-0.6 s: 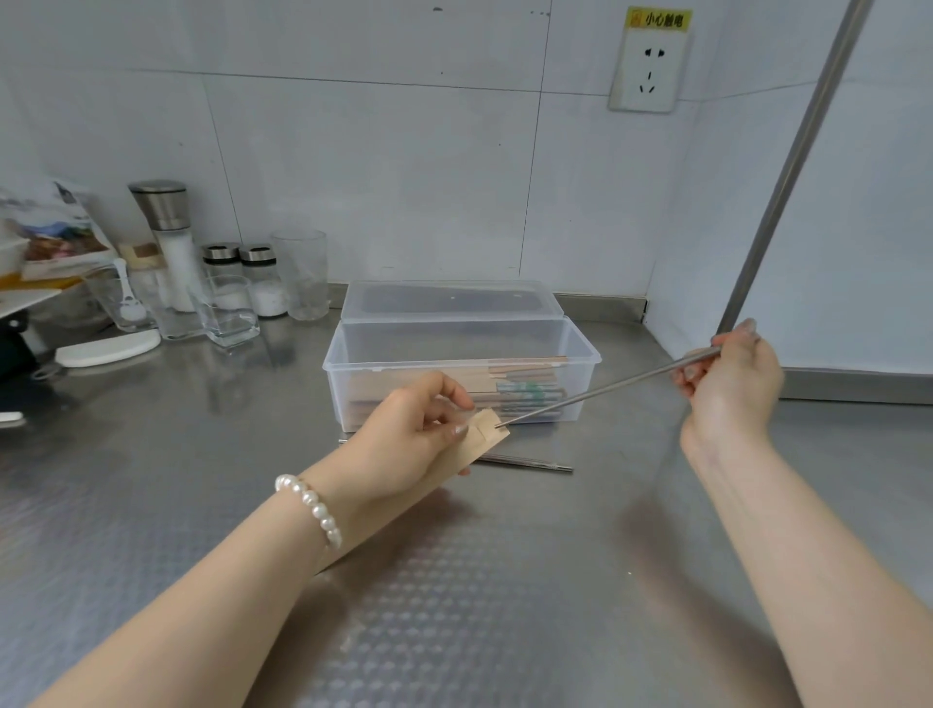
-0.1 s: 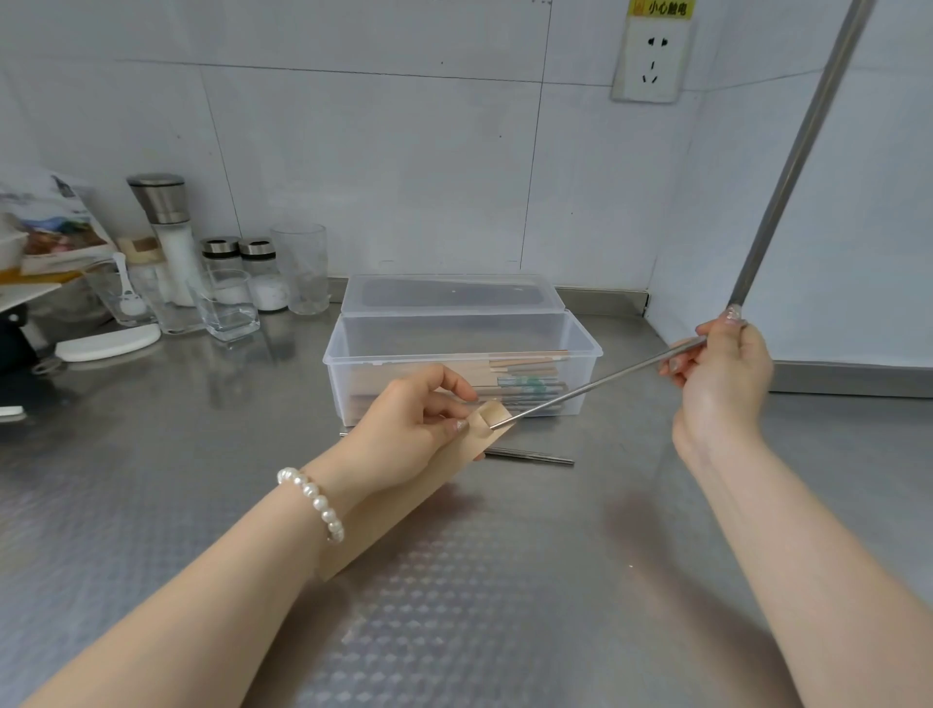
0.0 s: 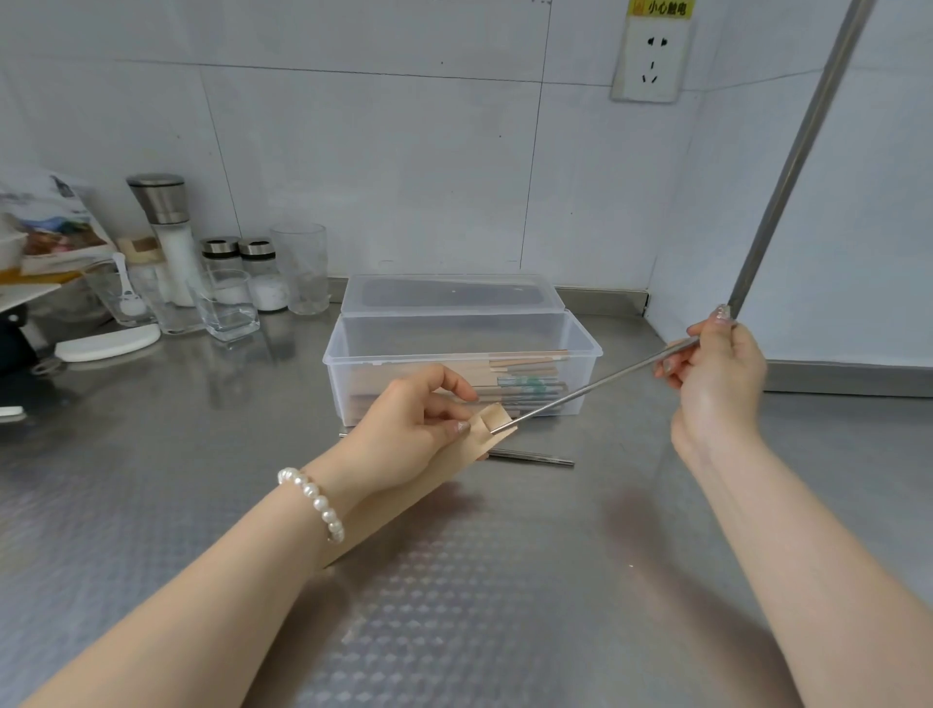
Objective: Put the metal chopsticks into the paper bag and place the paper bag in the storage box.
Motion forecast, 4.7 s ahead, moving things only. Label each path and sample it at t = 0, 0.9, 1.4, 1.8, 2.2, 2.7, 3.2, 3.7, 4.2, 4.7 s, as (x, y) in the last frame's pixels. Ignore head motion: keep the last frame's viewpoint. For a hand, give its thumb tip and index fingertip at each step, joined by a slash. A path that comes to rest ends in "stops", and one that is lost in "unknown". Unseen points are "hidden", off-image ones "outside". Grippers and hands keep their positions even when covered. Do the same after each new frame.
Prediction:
metal chopstick: (609, 380) (515, 421) (506, 431) (529, 409) (510, 423) (503, 412) (505, 421) stops
metal chopstick: (499, 455) (499, 455) (499, 455) (499, 455) (499, 455) (487, 453) (544, 383) (593, 371) (531, 396) (518, 413)
brown paper chopstick bag: (426, 483) (422, 473) (432, 469) (453, 433) (440, 434) stops
left hand: (465, 418)/(473, 401) (460, 414)/(431, 406) (479, 417)/(456, 410) (467, 458)/(462, 414) (459, 453)/(437, 423) (462, 473)/(432, 422) (466, 469)/(433, 426) (471, 475)/(451, 429) (473, 466)/(455, 420) (481, 461)/(468, 411)
right hand: (722, 310)/(692, 333) (557, 393)/(549, 403) (531, 414)/(526, 425) (557, 393)/(549, 402) (540, 429)/(520, 421) (525, 469)/(526, 450) (609, 342)/(608, 345) (710, 320)/(695, 337) (606, 364)/(585, 371) (559, 370)/(569, 408)

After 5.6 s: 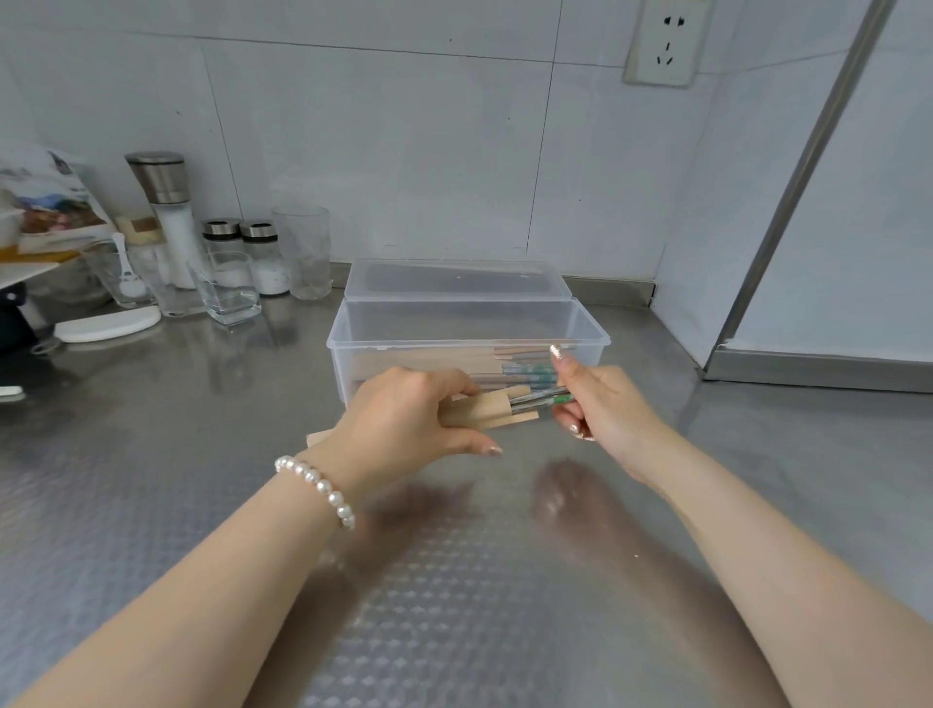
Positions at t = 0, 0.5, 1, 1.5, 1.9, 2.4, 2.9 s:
brown paper chopstick bag: (458, 413) (480, 376) (479, 367) (471, 296) (408, 321) (428, 364) (428, 364)
clear plastic storage box: (466, 343) (466, 343) (466, 343) (466, 343) (466, 343) (468, 342) (467, 372)
left hand: (498, 442)/(477, 389) (353, 277)/(439, 327) (356, 276)/(429, 325) (339, 302)/(377, 323) (346, 308)/(381, 333) (364, 329)/(388, 336) (354, 356)/(340, 311)
right hand: (555, 346)/(588, 397) (619, 318)/(634, 373) (647, 311)/(619, 353) (639, 229)/(605, 275) (522, 257)/(523, 306) (596, 309)/(597, 307) (604, 371)/(584, 386)

